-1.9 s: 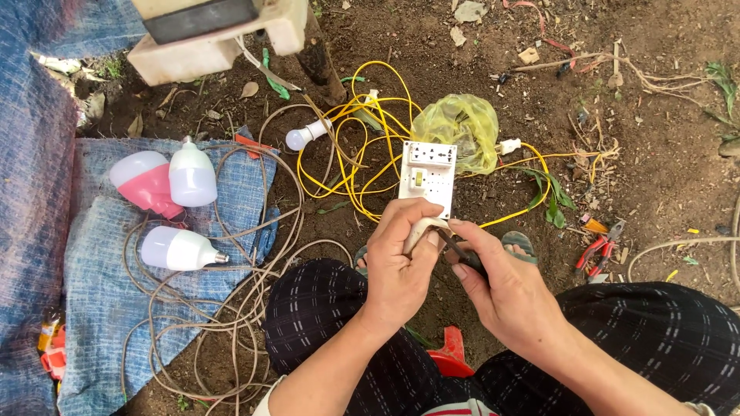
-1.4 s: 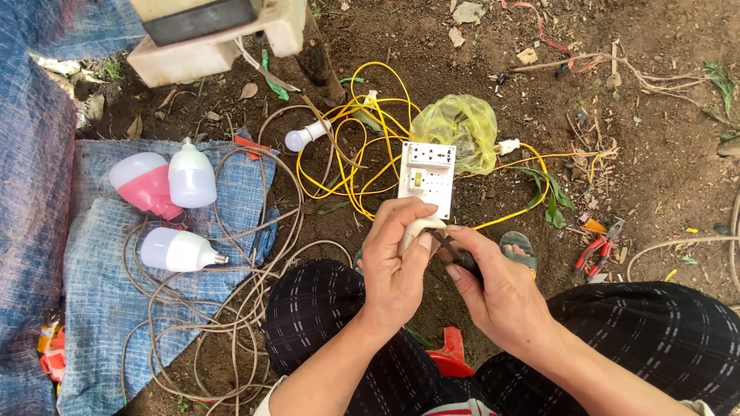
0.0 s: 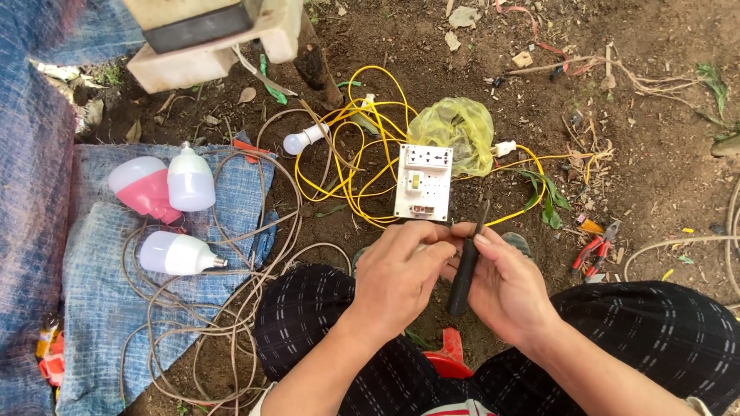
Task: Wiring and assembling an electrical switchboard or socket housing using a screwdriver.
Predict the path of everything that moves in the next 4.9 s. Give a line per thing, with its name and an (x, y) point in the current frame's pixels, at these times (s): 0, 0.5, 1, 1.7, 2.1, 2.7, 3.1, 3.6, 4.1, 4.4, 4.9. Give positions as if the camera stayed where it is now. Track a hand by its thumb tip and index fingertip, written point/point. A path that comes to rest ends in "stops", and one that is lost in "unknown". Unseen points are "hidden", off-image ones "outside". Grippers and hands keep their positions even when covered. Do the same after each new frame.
small off-white socket housing: hidden (421, 245) (416, 247) (409, 250) (410, 251) (410, 251) (409, 253) (409, 248) (414, 236) stops
black-handled screwdriver: (468, 260) (463, 260) (465, 259) (464, 289) (464, 289) (466, 287) (463, 276) (459, 267) (444, 257) (437, 251) (434, 251)
left hand: (445, 253)/(451, 246) (440, 250)/(439, 246) (440, 251)/(446, 246) (433, 239)/(433, 233) (433, 240)/(433, 235) (436, 240)/(437, 239) (438, 241)/(439, 236) (407, 226)/(423, 220) (386, 241)/(412, 204) (380, 241)/(388, 199) (379, 240)/(390, 207)
right hand: (477, 239)/(456, 229) (468, 240)/(442, 225) (470, 243)/(444, 223) (456, 263)/(441, 236) (457, 263)/(443, 241) (458, 262)/(445, 238) (461, 263)/(448, 243) (460, 265)/(445, 241) (444, 258)/(429, 237) (440, 253)/(422, 229) (440, 255)/(422, 231)

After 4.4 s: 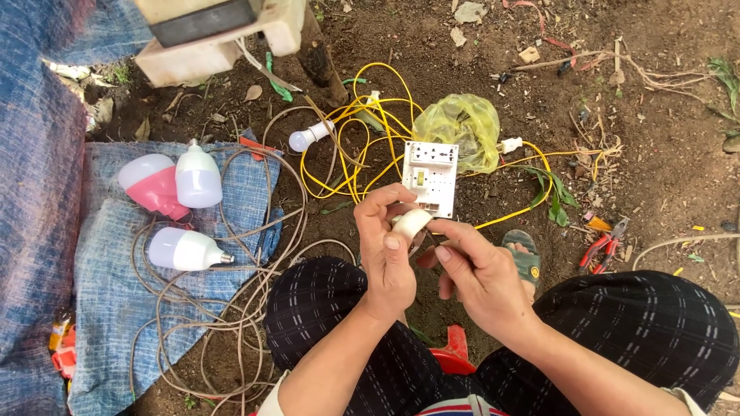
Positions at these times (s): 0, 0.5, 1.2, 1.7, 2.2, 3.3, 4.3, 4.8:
small off-white socket housing: (412, 229) (412, 231) (414, 230) (417, 229) (419, 233) (424, 236) stops
left hand: (383, 235)/(391, 195) (382, 235)/(393, 202) (398, 241)/(403, 206) (425, 234)/(407, 211) (420, 232)/(413, 213) (427, 238)/(415, 210) (420, 232)/(421, 226) (421, 232)/(427, 230)
right hand: (444, 249)/(426, 224) (444, 251)/(426, 227) (448, 249)/(428, 230) (450, 245)/(430, 224) (450, 244)/(430, 228) (452, 248)/(437, 239) stops

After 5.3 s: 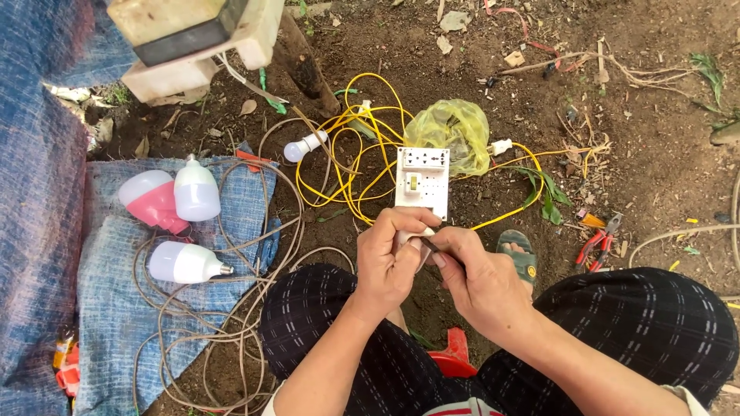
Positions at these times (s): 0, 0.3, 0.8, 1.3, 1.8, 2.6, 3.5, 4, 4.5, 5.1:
left hand: (413, 236)/(421, 233) (408, 237)/(421, 231) (417, 232)/(428, 226) (416, 239)/(433, 220) (417, 242)/(434, 219) (420, 239)/(439, 220) (418, 247)/(435, 218) (427, 251)/(419, 209) (416, 249)/(404, 205) (417, 253)/(401, 213)
right hand: (440, 258)/(435, 240) (442, 258)/(438, 239) (445, 256)/(440, 234) (446, 257)/(438, 236) (446, 259)/(437, 231) (456, 262)/(448, 238) (456, 267)/(446, 239) (455, 270)/(456, 253) (455, 270)/(450, 248) (450, 275)/(446, 251)

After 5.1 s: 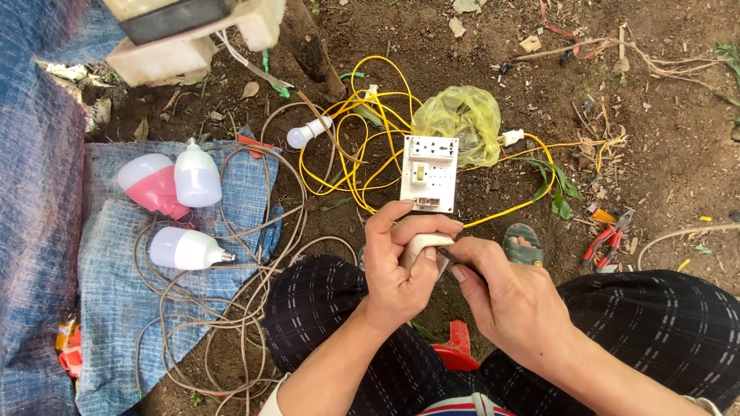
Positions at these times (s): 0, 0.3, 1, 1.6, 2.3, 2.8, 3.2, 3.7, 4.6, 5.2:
small off-white socket housing: (427, 253) (426, 255) (420, 246) (403, 235) (415, 278) (424, 312) (426, 313) (427, 310) (428, 302) (441, 294)
black-handled screwdriver: (453, 259) (453, 260) (465, 245) (473, 276) (468, 298) (496, 302) (497, 307) (488, 304) (475, 300) (476, 277)
left hand: (429, 252)/(413, 210) (427, 253)/(409, 219) (416, 237)/(395, 196) (406, 239)/(423, 216) (434, 272)/(433, 273) (440, 292)/(443, 287) (443, 297)/(446, 292) (388, 304)/(401, 267) (404, 319)/(396, 278) (399, 273)/(409, 258)
right hand: (460, 274)/(457, 249) (460, 275)/(455, 251) (470, 266)/(466, 241) (472, 226)/(443, 217) (452, 259)/(422, 239) (451, 293)/(453, 290) (457, 290)/(459, 289) (447, 299)/(448, 294) (438, 293)/(439, 287) (444, 277)/(439, 274)

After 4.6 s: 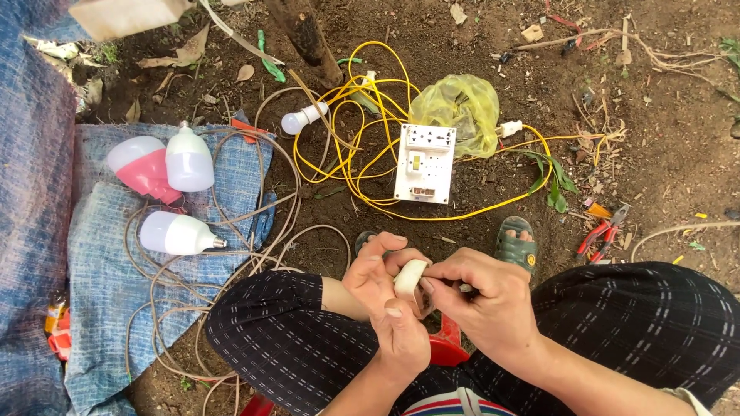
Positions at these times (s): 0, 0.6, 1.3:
small off-white socket housing: (413, 287) (429, 281) (417, 282)
black-handled screwdriver: (462, 288) (464, 266) (479, 240)
left hand: (388, 303)/(382, 262) (387, 259)/(398, 244) (386, 238)/(415, 252)
right hand: (425, 280)/(426, 274) (432, 265)/(428, 262) (464, 263)/(454, 223)

